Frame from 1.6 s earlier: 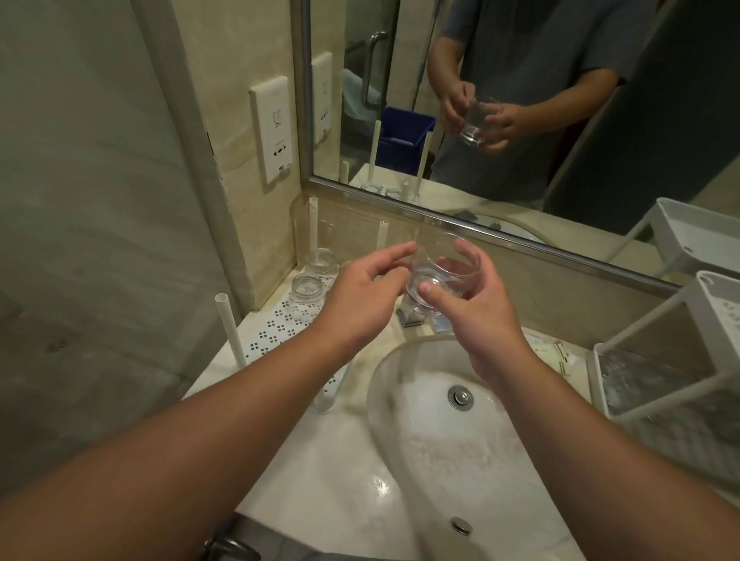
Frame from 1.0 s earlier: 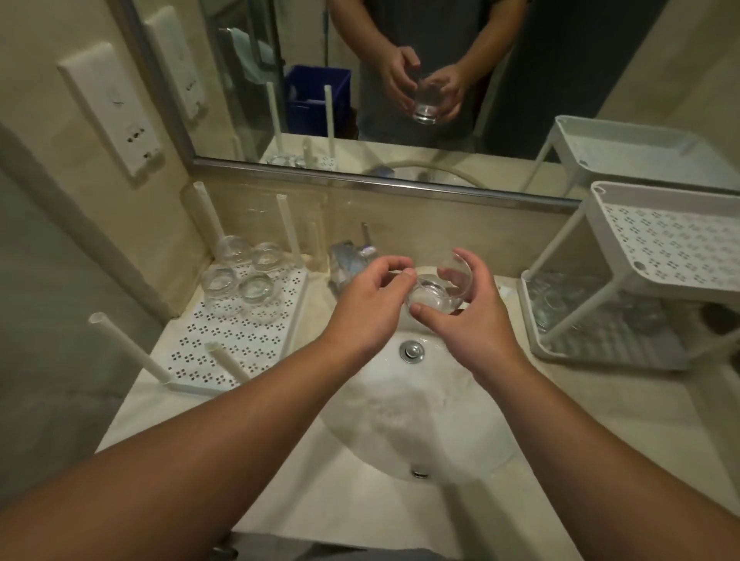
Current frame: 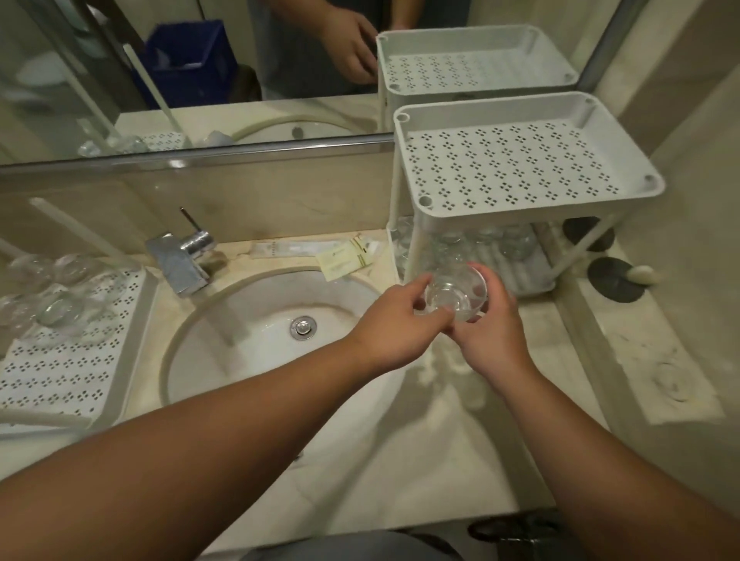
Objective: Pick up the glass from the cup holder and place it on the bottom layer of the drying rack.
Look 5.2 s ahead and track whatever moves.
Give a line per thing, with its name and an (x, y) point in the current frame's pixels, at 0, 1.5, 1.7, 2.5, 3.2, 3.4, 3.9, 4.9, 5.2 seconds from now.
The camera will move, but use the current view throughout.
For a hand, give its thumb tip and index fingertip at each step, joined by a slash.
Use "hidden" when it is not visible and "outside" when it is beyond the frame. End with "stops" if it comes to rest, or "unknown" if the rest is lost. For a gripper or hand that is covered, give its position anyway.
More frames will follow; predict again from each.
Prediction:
clear drinking glass: (456, 294) (495, 265) (495, 261) (480, 256) (480, 256) (480, 256) hidden hidden hidden
left hand: (452, 305)/(443, 277) (489, 272)/(487, 267) (485, 272)/(483, 265) (448, 276)/(451, 271) (290, 294)/(296, 282) (219, 299)/(225, 282) (39, 295)/(54, 281) outside (1, 288)/outside
right hand: (430, 318)/(461, 265) (477, 267)/(503, 254) (478, 262)/(507, 254) (472, 274)/(493, 254) (310, 324)/(309, 305) (242, 329)/(234, 309) (74, 342)/(57, 327) (61, 316)/(57, 290) (54, 327)/(45, 286)

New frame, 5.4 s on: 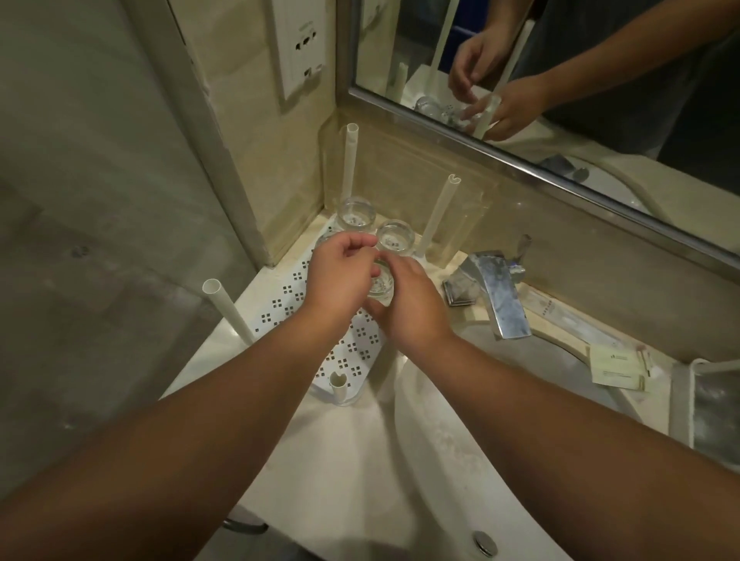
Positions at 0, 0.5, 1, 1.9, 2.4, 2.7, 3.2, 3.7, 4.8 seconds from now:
clear drinking glass: (379, 282) (380, 289) (421, 287) (549, 301) (511, 279) (508, 274) (528, 295) (565, 331) outside
left hand: (371, 252)/(377, 241) (371, 248)/(383, 235) (407, 240)/(420, 227) (531, 292)/(532, 317) (539, 265)/(527, 279) (543, 272)/(517, 264) (565, 321)/(547, 283) (608, 370)/(586, 309) outside
right hand: (363, 298)/(375, 251) (362, 300)/(381, 276) (405, 303)/(428, 277) (576, 327)/(610, 310) (510, 327)/(554, 299) (495, 317)/(548, 276) (517, 331)/(574, 280) (551, 366)/(620, 314) outside

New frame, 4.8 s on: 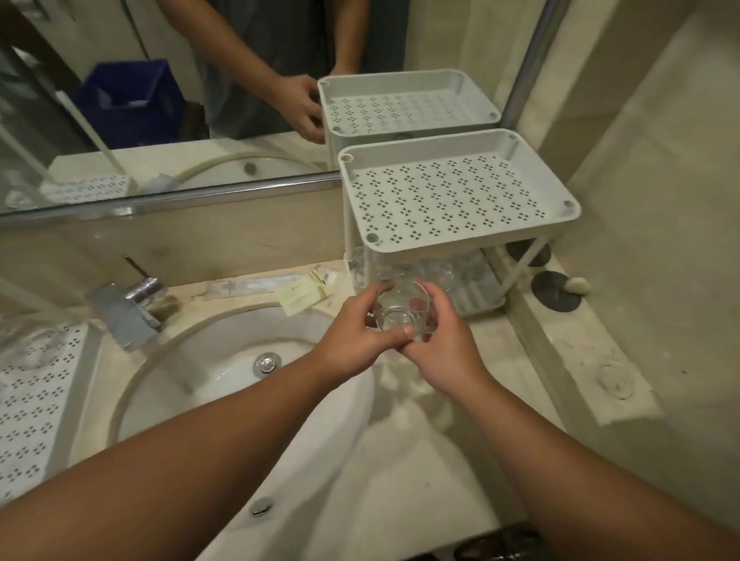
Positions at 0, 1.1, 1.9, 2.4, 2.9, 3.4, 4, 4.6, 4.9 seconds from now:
clear drinking glass: (402, 310) (478, 287) (479, 287) (474, 284) stops
left hand: (411, 330)/(401, 287) (493, 290)/(465, 270) (494, 297)/(465, 273) (432, 310)/(424, 288) (245, 322)/(248, 299) outside outside outside outside
right hand: (387, 339)/(410, 282) (480, 297)/(495, 264) (481, 304)/(499, 274) (452, 319)/(466, 291) (263, 354)/(261, 327) (26, 382)/(17, 355) outside outside outside

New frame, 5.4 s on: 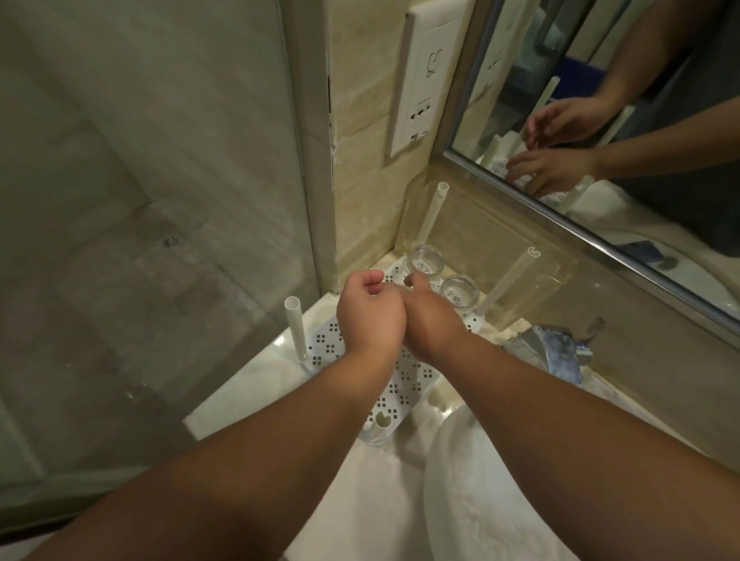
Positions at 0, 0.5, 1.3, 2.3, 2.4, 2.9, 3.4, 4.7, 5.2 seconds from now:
clear drinking glass: (397, 298) (442, 306) (633, 388) (695, 423) (713, 437) outside outside outside outside
left hand: (386, 290)/(386, 272) (426, 278)/(431, 256) (608, 373)/(571, 373) outside/(683, 371) outside/(710, 384) outside outside outside outside
right hand: (395, 321)/(377, 294) (430, 324)/(433, 282) (627, 402)/(693, 385) (677, 476)/outside (693, 499)/outside outside outside outside outside

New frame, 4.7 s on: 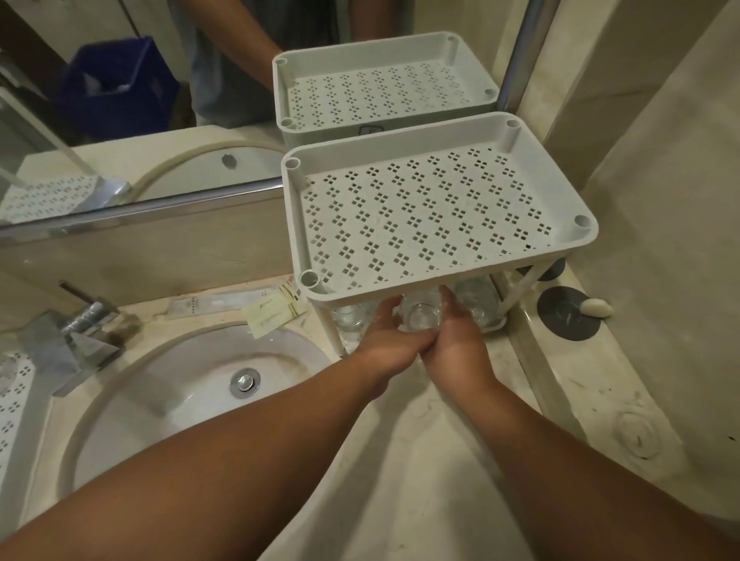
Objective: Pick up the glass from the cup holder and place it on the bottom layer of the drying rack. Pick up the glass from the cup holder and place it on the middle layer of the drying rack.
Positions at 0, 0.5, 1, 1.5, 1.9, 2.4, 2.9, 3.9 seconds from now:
clear drinking glass: (421, 312) (416, 319) (415, 331) (382, 359) stops
left hand: (436, 329)/(402, 291) (438, 334)/(408, 291) (426, 355)/(403, 304) (372, 373)/(360, 331) (218, 411)/(222, 372) outside outside outside
right hand: (427, 327)/(443, 280) (430, 339)/(442, 287) (425, 355)/(435, 304) (395, 379)/(408, 330) (280, 435)/(276, 392) (41, 476)/(12, 420) outside outside

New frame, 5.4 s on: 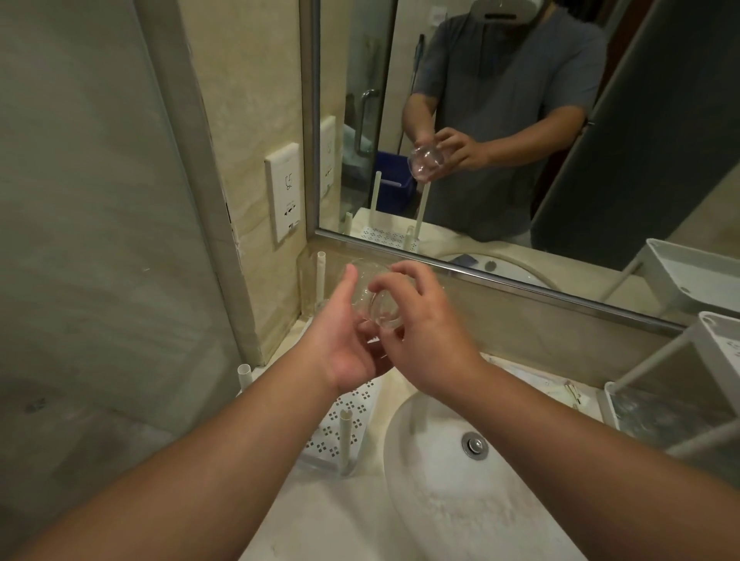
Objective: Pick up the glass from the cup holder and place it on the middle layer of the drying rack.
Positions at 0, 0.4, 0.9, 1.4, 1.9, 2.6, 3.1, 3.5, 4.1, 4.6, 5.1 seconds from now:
clear drinking glass: (375, 294) (372, 288) (417, 302) (567, 378) (716, 473) outside outside (722, 475) (707, 474) (694, 472) (736, 480)
left hand: (362, 260)/(404, 305) (386, 271)/(377, 280) (442, 324)/(404, 277) (609, 416)/(555, 349) outside/(685, 435) outside/(719, 467) outside/(699, 456) outside/(681, 454) outside/(670, 458) (719, 513)/(666, 465) (660, 490)/(627, 458)
right hand: (380, 330)/(369, 290) (374, 320)/(386, 272) (414, 336)/(439, 281) (559, 412)/(589, 352) (704, 510)/(731, 453) outside (717, 502)/(719, 445) (718, 499)/(706, 445) (709, 493)/(686, 445) (710, 497)/(688, 442) (676, 509)/(679, 475)

